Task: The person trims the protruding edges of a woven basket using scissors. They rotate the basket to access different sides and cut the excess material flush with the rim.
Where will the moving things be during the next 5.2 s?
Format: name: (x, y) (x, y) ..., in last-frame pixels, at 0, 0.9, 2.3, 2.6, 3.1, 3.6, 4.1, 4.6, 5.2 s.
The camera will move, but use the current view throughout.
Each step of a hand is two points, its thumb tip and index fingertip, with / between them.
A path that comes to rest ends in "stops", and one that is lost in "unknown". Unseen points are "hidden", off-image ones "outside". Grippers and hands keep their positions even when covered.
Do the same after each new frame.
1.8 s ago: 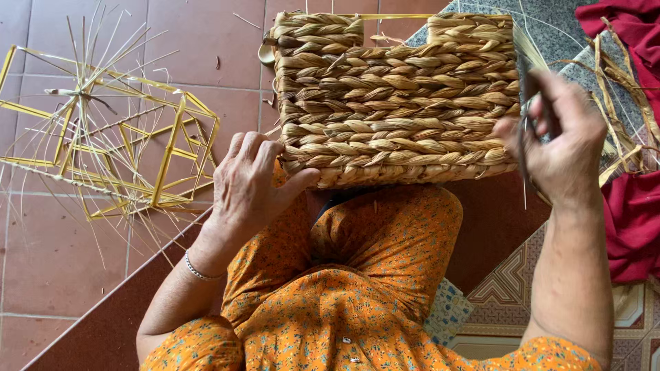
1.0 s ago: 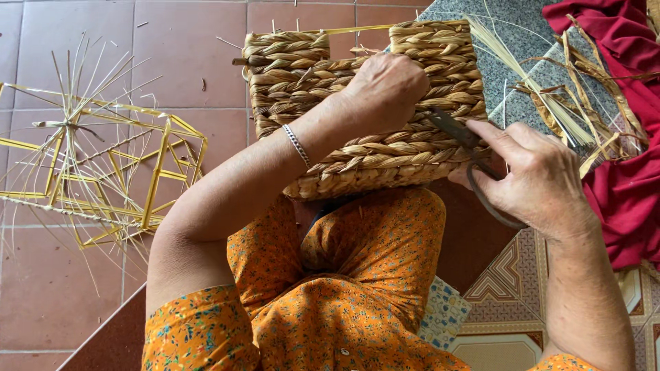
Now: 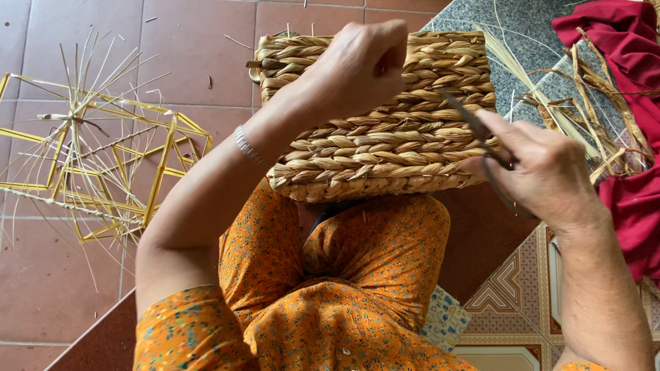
large metal scissors: (487, 142) (455, 139) (379, 111) (388, 124) (385, 130) (412, 131) (390, 170) (382, 167) (394, 154)
left hand: (393, 65)/(400, 63) (339, 370)/(389, 339) (310, 59)/(310, 61) (319, 98)/(308, 102) (330, 91)/(324, 82) (244, 112)/(239, 111) (315, 160)/(320, 146) (324, 153)/(324, 136) (272, 128)/(269, 126)
right hand: (461, 168)/(479, 114) (438, 162)/(448, 110) (367, 141)/(368, 84) (380, 167)/(380, 98) (373, 158)/(378, 103) (394, 170)/(404, 102) (386, 211)/(378, 142) (375, 204)/(364, 144) (386, 193)/(382, 125)

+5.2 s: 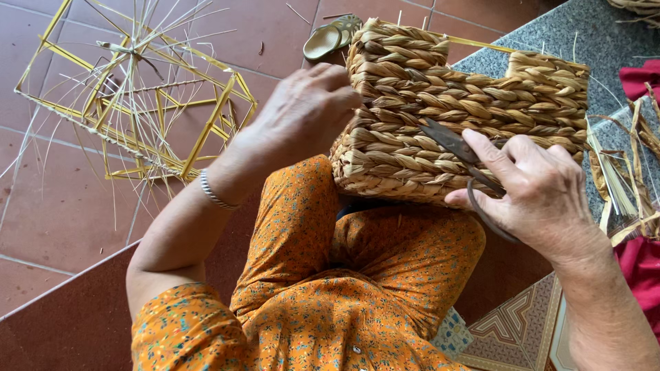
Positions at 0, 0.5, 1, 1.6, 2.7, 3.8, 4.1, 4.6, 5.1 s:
woven rectangular basket: (462, 118) (459, 119) (460, 121) (435, 121) (406, 134) (436, 128) (461, 126) (388, 118) (386, 132)
large metal scissors: (472, 167) (470, 162) (506, 198) (471, 142) (412, 73) (468, 19) (562, 16) (571, 68) (526, 124)
left hand: (354, 112)/(351, 108) (376, 119)/(378, 113) (366, 123)/(379, 110) (346, 81)/(345, 61) (368, 15)/(364, 12) (329, 140)/(331, 151) (337, 130)/(334, 141) (252, 112)/(226, 117) (278, 142)/(253, 132)
right hand: (451, 203)/(469, 135) (449, 193)/(467, 126) (480, 227)/(500, 163) (451, 180)/(471, 113) (414, 73)/(417, 36) (448, 25)/outside (533, 16)/outside (557, 77)/(561, 55) (522, 120)/(524, 108)

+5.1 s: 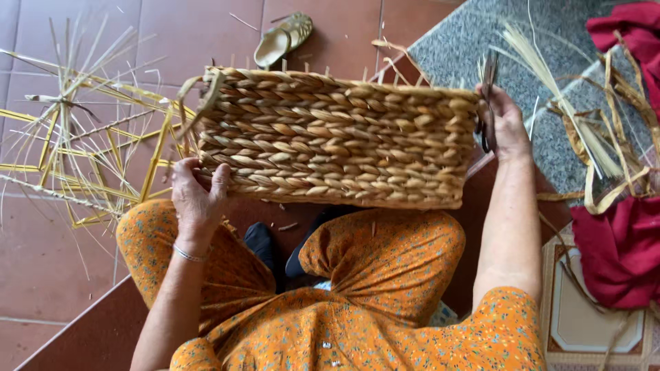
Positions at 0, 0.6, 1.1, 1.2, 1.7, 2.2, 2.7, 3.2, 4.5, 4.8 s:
woven rectangular basket: (338, 138) (331, 139) (332, 140) (331, 139) (329, 144) (330, 147) (330, 148) (332, 147) (330, 158) (331, 154)
large metal scissors: (486, 103) (460, 119) (455, 133) (450, 139) (442, 135) (443, 140) (442, 142) (445, 143) (442, 139) (434, 140)
left hand: (226, 169)/(199, 163) (298, 178)/(290, 172) (380, 97)/(382, 88) (371, 87)/(370, 65) (396, 96)/(393, 89) (401, 104)/(409, 98) (397, 107)/(414, 103) (396, 108)/(411, 104) (397, 116)/(413, 106) (396, 113)/(413, 102)
right hand: (480, 100)/(482, 86) (444, 128)/(460, 99) (442, 149)/(449, 111) (441, 156)/(444, 119) (437, 152)/(437, 116) (437, 156)/(438, 119) (430, 152)/(433, 119) (437, 161)/(440, 124) (441, 138)/(441, 121) (442, 135)/(433, 113)

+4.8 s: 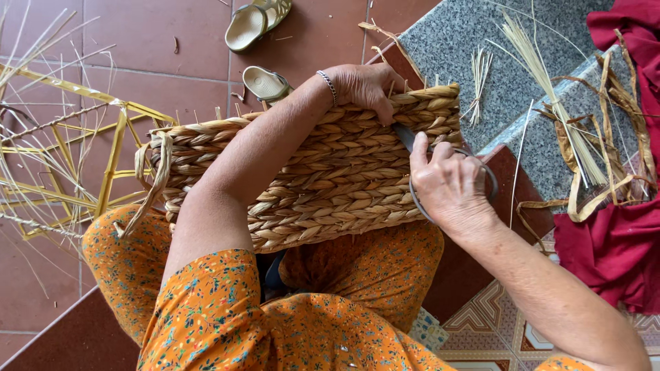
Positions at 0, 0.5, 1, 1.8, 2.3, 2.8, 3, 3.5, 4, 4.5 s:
woven rectangular basket: (312, 168) (310, 159) (319, 158) stops
large metal scissors: (425, 160) (432, 189) (419, 197) (363, 189) (361, 190) (360, 188) (365, 190) (397, 178) (367, 174) (360, 173)
left hand: (384, 124)/(403, 110) (391, 104)/(390, 85) (276, 230)/(274, 225) (318, 172)/(310, 169) (323, 173)/(316, 173) (320, 174)/(314, 172) (311, 184)/(306, 188) (339, 142)/(339, 139) (329, 127)/(328, 131) (330, 129)/(331, 135)
right hand: (434, 155)/(426, 130) (410, 201)/(422, 155) (402, 219)/(414, 171) (356, 208)/(359, 162) (349, 204)/(360, 161) (346, 203)/(357, 159) (351, 208)/(364, 160) (377, 208)/(395, 151) (352, 194)/(362, 143) (343, 189)/(357, 139)

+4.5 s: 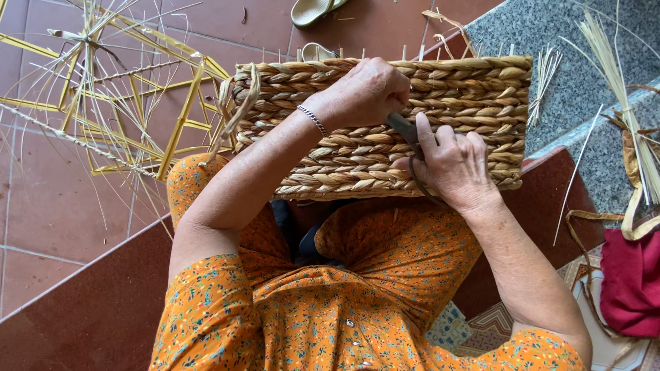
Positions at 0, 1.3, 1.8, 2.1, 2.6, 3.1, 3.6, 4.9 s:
large metal scissors: (418, 147) (388, 157) (385, 152) (437, 150) (359, 152) (345, 153) (499, 166) (536, 153)
left hand: (396, 100)/(395, 106) (268, 59)/(261, 49) (248, 79)/(240, 75) (255, 96)/(235, 80) (308, 118)/(301, 115) (298, 119)/(294, 116) (225, 103)/(218, 87) (269, 166)/(237, 142)
right hand: (397, 163)/(421, 114) (381, 175)/(388, 130) (377, 173)/(386, 128) (417, 166)/(431, 132) (350, 176)/(355, 128) (338, 170)/(341, 129) (471, 164)/(499, 146) (519, 144)/(534, 136)

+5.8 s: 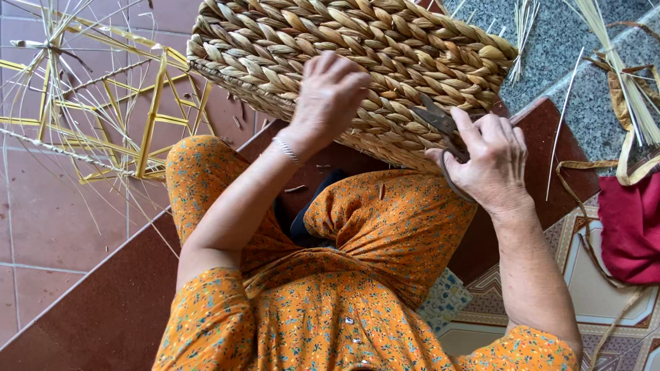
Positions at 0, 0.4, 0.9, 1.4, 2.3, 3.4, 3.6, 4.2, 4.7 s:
woven rectangular basket: (356, 74) (354, 74) (352, 75) (350, 72) (361, 80) (361, 86) stops
large metal scissors: (452, 139) (440, 133) (432, 131) (432, 127) (432, 175) (416, 173) (411, 173) (400, 173) (395, 175)
left hand: (364, 90)/(365, 84) (385, 93)/(396, 80) (396, 92)/(404, 77) (398, 94)/(409, 76) (354, 143)/(355, 141) (356, 139)/(356, 146) (355, 140)/(356, 146) (357, 142)/(358, 145) (352, 144)/(353, 149)
right hand: (432, 155)/(454, 112) (432, 153)/(446, 105) (426, 139)/(438, 103) (415, 148)/(439, 98) (445, 179)/(405, 163) (415, 155)/(388, 176) (418, 158)/(384, 175) (402, 160)/(380, 176) (396, 166)/(378, 178)

